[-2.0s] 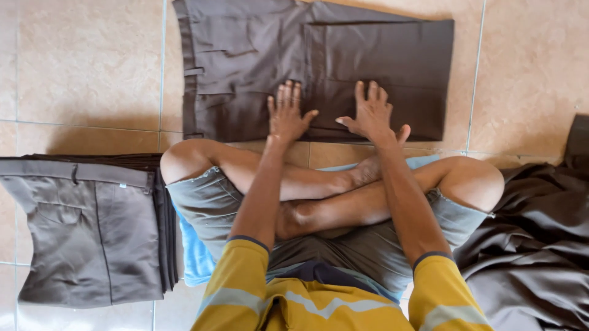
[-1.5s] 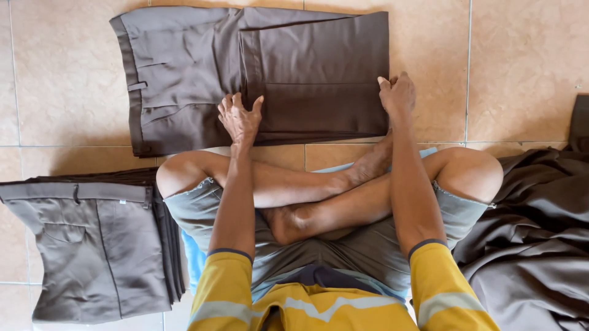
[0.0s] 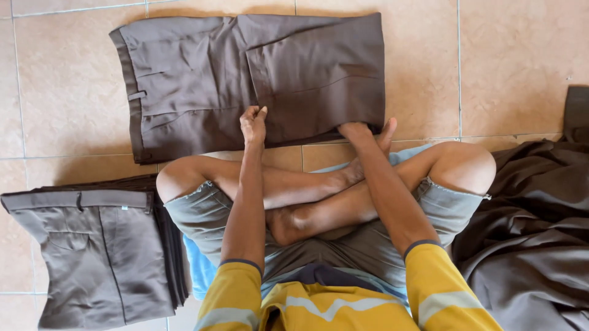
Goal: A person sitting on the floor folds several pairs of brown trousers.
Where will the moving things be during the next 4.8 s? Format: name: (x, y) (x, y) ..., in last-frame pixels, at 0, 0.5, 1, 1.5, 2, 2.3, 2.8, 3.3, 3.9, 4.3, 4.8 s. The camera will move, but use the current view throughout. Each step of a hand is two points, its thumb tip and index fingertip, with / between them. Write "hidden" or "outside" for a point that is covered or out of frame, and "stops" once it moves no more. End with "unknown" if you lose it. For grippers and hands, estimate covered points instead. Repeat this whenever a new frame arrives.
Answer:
brown folded trousers: (256, 85) (256, 80) (254, 81) (253, 82) (250, 86) (253, 89) (250, 91) (266, 92) (268, 93) (266, 88) (263, 89)
left hand: (267, 111)/(265, 112) (260, 105)/(259, 103) (258, 103)/(255, 104) (255, 102)/(253, 103) (259, 105)/(254, 107) (265, 110)/(250, 96) (261, 113)/(254, 91) (260, 114)/(257, 99) (269, 120)/(270, 108) (269, 121)/(269, 110) (273, 126)/(273, 115)
right hand: (380, 129)/(373, 116) (363, 133)/(366, 129) (358, 125)/(356, 117) (354, 118)/(402, 121) (354, 137)/(371, 132) (330, 145)/(347, 148) (322, 109)/(326, 83) (391, 96)/(403, 94) (377, 96)/(401, 85) (387, 89)/(397, 86) (395, 87)/(397, 78)

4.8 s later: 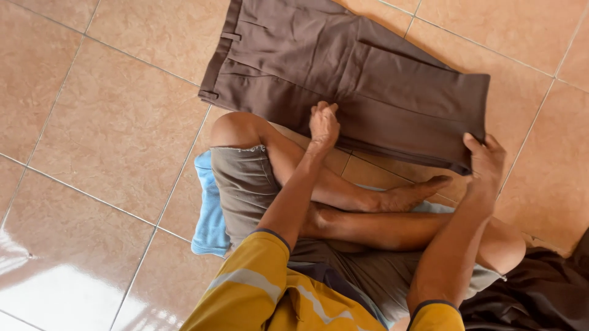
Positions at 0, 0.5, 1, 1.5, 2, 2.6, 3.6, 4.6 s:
brown folded trousers: (342, 81) (338, 83) (331, 75) (348, 77) (324, 65) (350, 81) (361, 83) (375, 65)
left hand: (331, 119)/(336, 108) (360, 97)/(354, 91) (360, 102)/(350, 92) (403, 108)/(402, 92) (276, 69)/(267, 61) (301, 95)/(293, 86) (304, 90)/(291, 88) (407, 116)/(409, 103)
right hand: (468, 139)/(473, 132) (413, 99)/(424, 93) (333, 163)/(335, 150) (351, 155)/(359, 136) (341, 153)/(340, 148) (402, 134)/(405, 137) (383, 117)/(403, 104) (437, 107)/(402, 98)

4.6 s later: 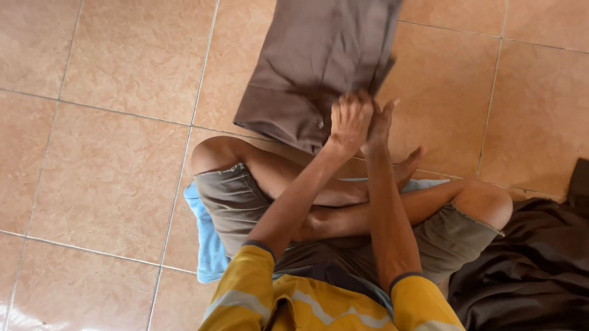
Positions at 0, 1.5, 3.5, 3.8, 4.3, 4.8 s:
brown folded trousers: (320, 69) (342, 84) (346, 86) (348, 84) (341, 92) (341, 93)
left hand: (362, 110)/(361, 97) (289, 123)/(279, 120) (334, 111)/(319, 91) (334, 113)/(324, 89) (331, 119)/(318, 87) (338, 132)/(317, 98)
right hand: (388, 94)/(356, 94) (368, 127)/(377, 114) (377, 137)/(376, 137) (402, 117)/(428, 105) (389, 126)/(402, 123) (397, 132)/(401, 122)

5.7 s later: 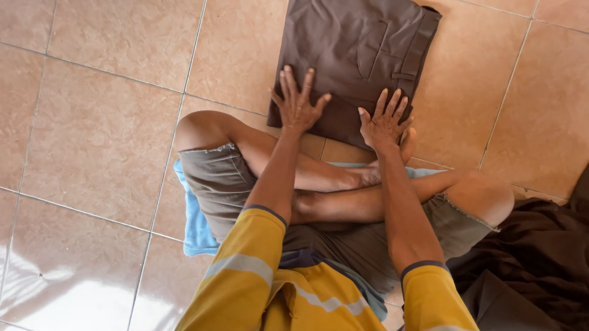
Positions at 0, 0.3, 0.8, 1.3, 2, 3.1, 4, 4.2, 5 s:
brown folded trousers: (352, 66) (352, 66) (352, 66) (353, 65) (360, 72) (359, 72) (185, 76) (96, 116) (99, 162)
left hand: (331, 102)/(311, 70) (319, 93)/(296, 67) (300, 88)/(276, 69) (298, 94)/(275, 81) (292, 78)/(282, 84) (301, 74)/(282, 73) (41, 132)/(46, 128) outside (105, 209)/(75, 222)
right hand: (361, 109)/(386, 90) (362, 111)/(387, 93) (391, 103)/(418, 91) (393, 102)/(422, 94) (412, 96)/(416, 107) (410, 93)/(418, 100) (220, 46)/(229, 50) (100, 74)/(111, 73) (140, 151)/(119, 128)

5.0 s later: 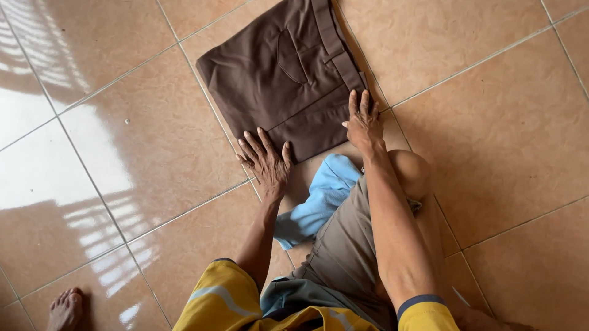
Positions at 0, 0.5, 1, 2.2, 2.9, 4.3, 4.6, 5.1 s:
brown folded trousers: (287, 81) (287, 104) stops
left hand: (288, 144)/(260, 131) (291, 151)/(263, 138) (321, 152)/(306, 136) outside outside outside (506, 263)/(497, 242) (487, 283)/(475, 255)
right hand: (346, 123)/(354, 93) (346, 128)/(355, 99) (462, 134)/(475, 123) outside outside outside outside outside

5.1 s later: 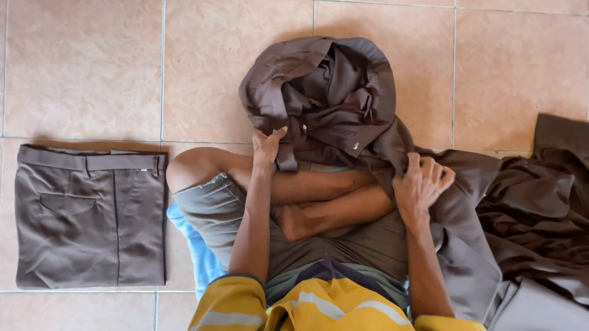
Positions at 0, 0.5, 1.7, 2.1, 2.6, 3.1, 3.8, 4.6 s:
brown crumpled trousers: (336, 110) (301, 100) (381, 115) (367, 112) (309, 102) (316, 99) (310, 107) (309, 114)
left hand: (286, 128)/(269, 124) (262, 124)/(251, 119) (334, 143)/(307, 114) (299, 144)/(297, 127) (231, 121)/(221, 99) (363, 142)/(365, 127) (313, 108)/(308, 102) (299, 134)/(285, 130)
right hand: (400, 166)/(409, 154) (311, 134)/(311, 119) (331, 178)/(340, 178) (374, 125)/(396, 102) (357, 127)/(356, 122) (387, 102)/(399, 97) (347, 124)/(357, 103) (371, 124)/(384, 115)

